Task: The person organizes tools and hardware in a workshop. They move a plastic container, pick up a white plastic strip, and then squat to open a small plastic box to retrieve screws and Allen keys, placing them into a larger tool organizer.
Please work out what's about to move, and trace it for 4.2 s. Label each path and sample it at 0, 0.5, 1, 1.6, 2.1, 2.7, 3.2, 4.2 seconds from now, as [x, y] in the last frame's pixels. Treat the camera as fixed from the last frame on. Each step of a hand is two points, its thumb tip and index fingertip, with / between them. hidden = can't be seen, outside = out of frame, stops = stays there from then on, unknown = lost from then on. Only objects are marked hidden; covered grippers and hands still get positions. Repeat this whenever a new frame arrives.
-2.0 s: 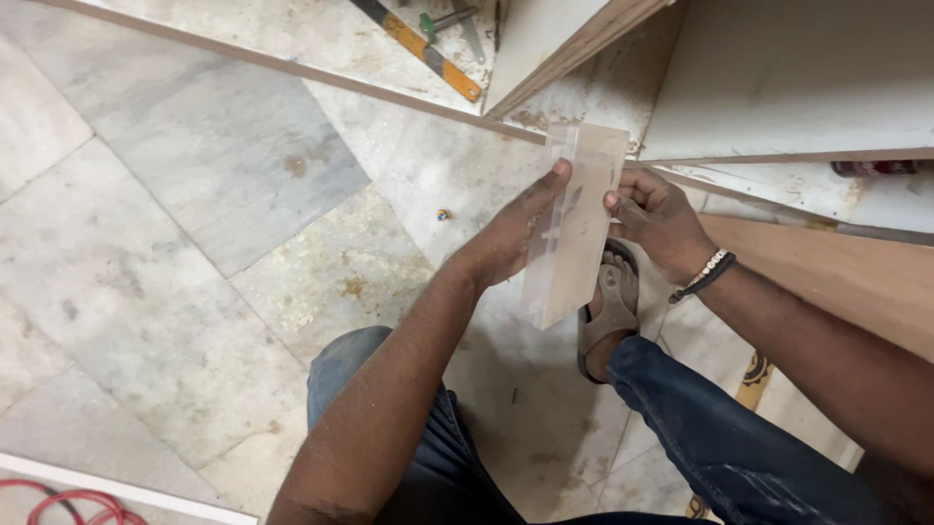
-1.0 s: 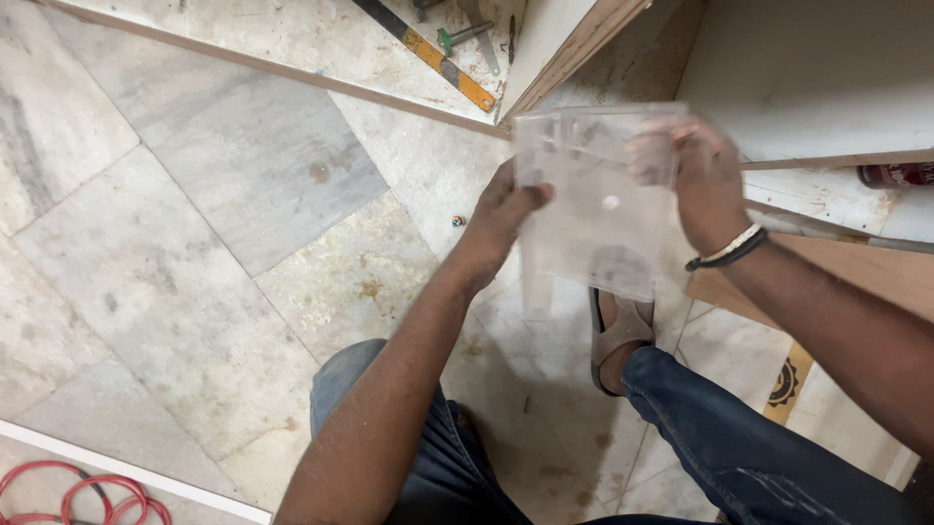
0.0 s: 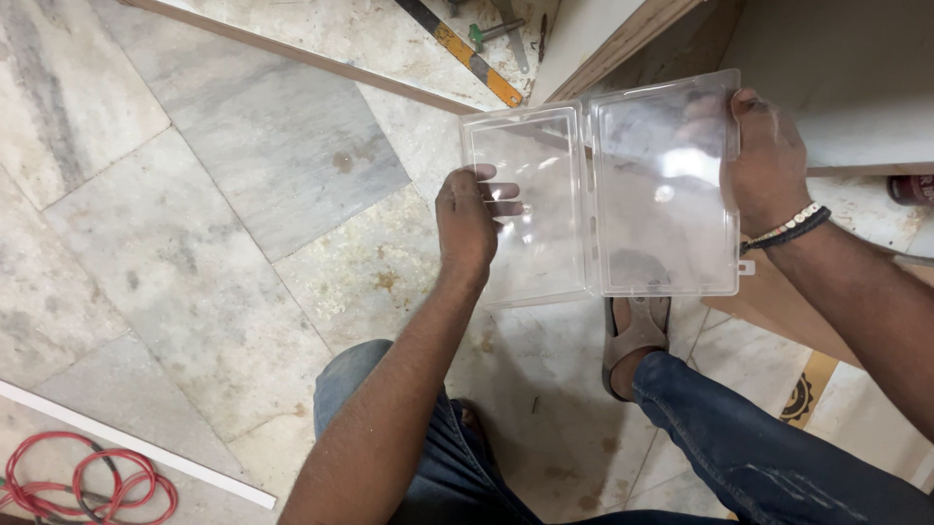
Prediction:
small clear plastic case: [598, 197] [599, 204] [585, 197] [601, 224] [599, 193] [614, 209] [628, 198] [595, 213]
left hand: [462, 175]/[493, 174] [475, 171]/[513, 180] [456, 165]/[474, 169] [574, 208]/[576, 208] [572, 183]/[584, 182] [539, 172]/[563, 183] [605, 304]/[608, 279] [544, 227]/[534, 196]
right hand: [742, 99]/[704, 108] [691, 138]/[693, 130] [699, 118]/[684, 128] [606, 233]/[638, 148] [645, 203]/[623, 206] [644, 197]/[649, 225] [677, 176]/[650, 196] [601, 229]/[605, 193]

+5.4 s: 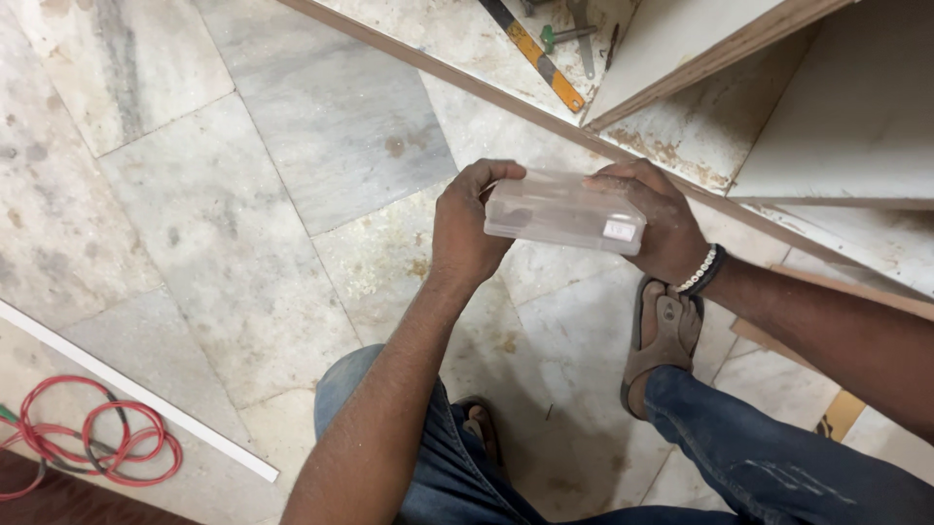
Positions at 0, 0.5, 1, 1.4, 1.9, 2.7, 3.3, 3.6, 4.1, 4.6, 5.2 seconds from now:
small clear plastic case: [566, 213] [547, 182] [542, 119] [381, 181] hidden hidden hidden hidden hidden hidden hidden
left hand: [528, 210]/[517, 173] [532, 187]/[508, 203] [399, 115]/[383, 98] [391, 251]/[395, 238] unknown
right hand: [588, 236]/[588, 185] [572, 184]/[578, 144] [549, 178]/[562, 95] [454, 231]/[443, 154] unknown

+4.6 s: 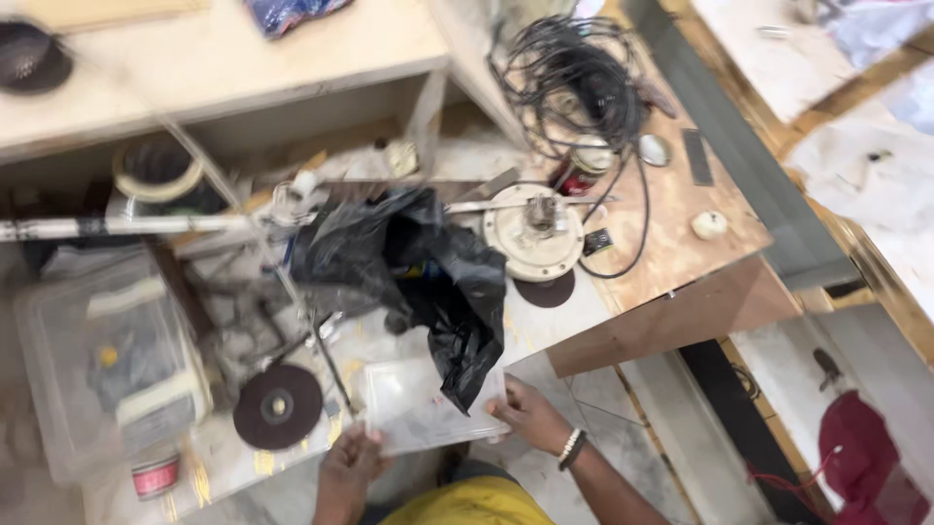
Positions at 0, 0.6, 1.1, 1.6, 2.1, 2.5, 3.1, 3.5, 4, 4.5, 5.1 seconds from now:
small clear plastic case: [430, 404] [446, 391] [429, 373] [438, 365] [437, 369] [436, 371] [438, 364] [491, 322] [470, 331] [462, 331] [462, 331]
black plastic bag: [409, 277] [409, 277] [409, 277] [380, 212] [375, 188] [390, 210] stops
left hand: [377, 438]/[374, 430] [399, 447]/[407, 452] [391, 423]/[399, 423] [407, 407]/[421, 411] [408, 419]/[422, 426] [392, 426]/[405, 440] [404, 431]/[405, 435] [461, 409]/[469, 421] [456, 410]/[466, 426] [186, 465]/[165, 478] [241, 459]/[211, 410]
right hand: [490, 402]/[484, 388] [501, 417]/[509, 389] [459, 436]/[468, 400] [425, 279]/[410, 223] [436, 253]/[428, 224] [495, 401]/[481, 371] [496, 350]/[495, 330] [509, 238]/[515, 224] [499, 273]/[520, 229] [524, 328]/[556, 292] outside/[210, 521]

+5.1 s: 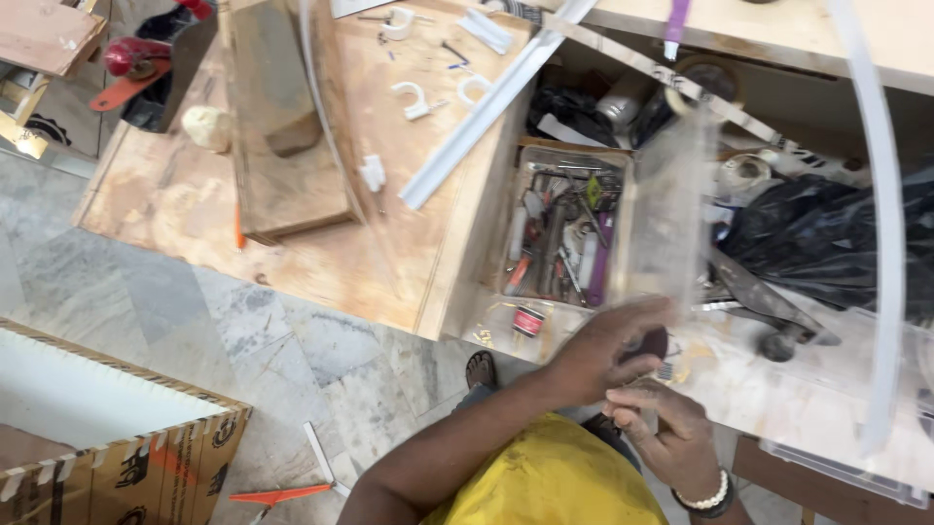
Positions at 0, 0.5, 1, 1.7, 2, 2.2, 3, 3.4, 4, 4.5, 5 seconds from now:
large clear toolbox with taped lid: [598, 226] [623, 226] stops
bunch of metal drill bits: hidden hidden hidden [537, 275] [532, 279] [531, 284] [521, 301] [528, 311] [522, 297] [520, 311] [517, 316]
long shiny metal rod: hidden hidden [568, 264] [562, 243] [560, 227] [580, 208] [525, 154] stops
left hand: [654, 364]/[661, 312] [593, 343]/[596, 309] [562, 286]/[554, 274] [533, 283]/[548, 288] [528, 285]/[544, 289] [527, 284]/[544, 287] [519, 287]/[535, 286] [528, 293]/[541, 309] [525, 276]/[537, 284] [520, 287]/[533, 294] [518, 291]/[531, 298]
right hand: [615, 409]/[613, 390] [619, 282]/[618, 268] [590, 231]/[605, 229] [561, 279]/[579, 280] [582, 283]/[599, 298] [625, 283]/[633, 299] [567, 267]/[576, 266] [565, 260]/[577, 259] [561, 274]/[568, 280] [564, 288]/[573, 287] [562, 283]/[580, 276]

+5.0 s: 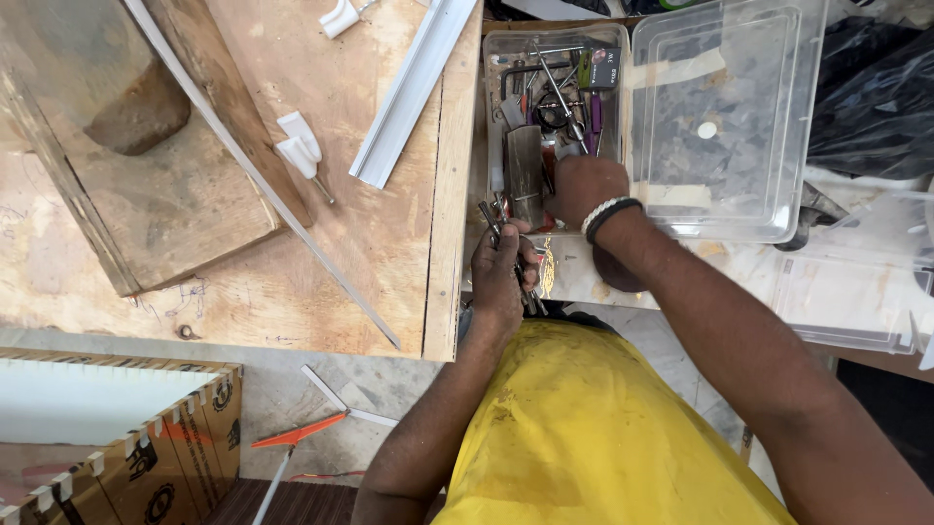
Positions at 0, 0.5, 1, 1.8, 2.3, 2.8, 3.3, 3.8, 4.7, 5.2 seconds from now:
bunch of metal drill bits: [512, 255] [522, 255] [512, 265] [520, 288] [525, 283] [507, 260] [554, 285] [831, 288] [847, 271] [842, 272]
flat grey-brown sharpening stone: [524, 171] [524, 171] [545, 186] [550, 194] [555, 176] stops
left hand: [509, 228]/[524, 231] [532, 233]/[535, 225] [519, 248]/[528, 237] [517, 247]/[528, 237] [522, 240]/[535, 231] [517, 242]/[524, 223] [568, 288]/[573, 286] [815, 299]/[833, 288] [828, 306]/[828, 290] [801, 296]/[798, 278]
right hand: [552, 199]/[571, 188] [546, 258]/[558, 262] [549, 169]/[564, 135] [544, 155]/[540, 135] [547, 98]/[558, 85] [510, 105]/[518, 101] [581, 180]/[582, 181] [888, 302]/[894, 290] [895, 297]/[909, 283] [860, 288]/[871, 281]

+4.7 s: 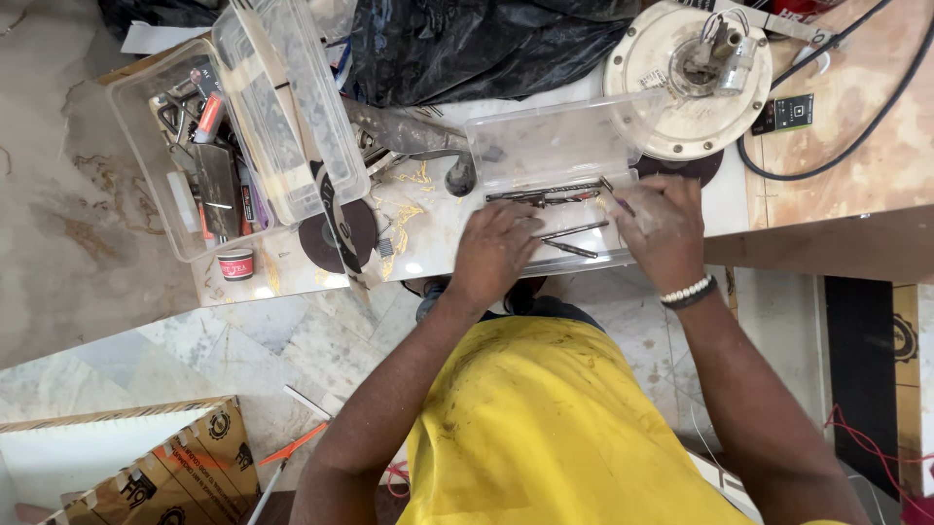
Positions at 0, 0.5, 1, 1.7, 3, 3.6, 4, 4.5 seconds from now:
black Allen key: hidden hidden hidden hidden [209, 231] [204, 229] [331, 245] [551, 246]
short metal driver bit: hidden hidden hidden hidden hidden [177, 111] [380, 236] [601, 222]
left hand: [538, 242]/[536, 226] [519, 238]/[509, 220] [473, 249]/[461, 239] [225, 282]/[219, 276] [205, 250]/[231, 228] [199, 247]/[231, 226] [324, 260]/[336, 242] [513, 254]/[520, 253]
right hand: [611, 215]/[615, 197] [580, 214]/[587, 204] [570, 238]/[578, 231] [182, 148]/[175, 139] [214, 126]/[209, 114] [174, 131]/[184, 119] [376, 240]/[370, 229] [606, 232]/[609, 217]

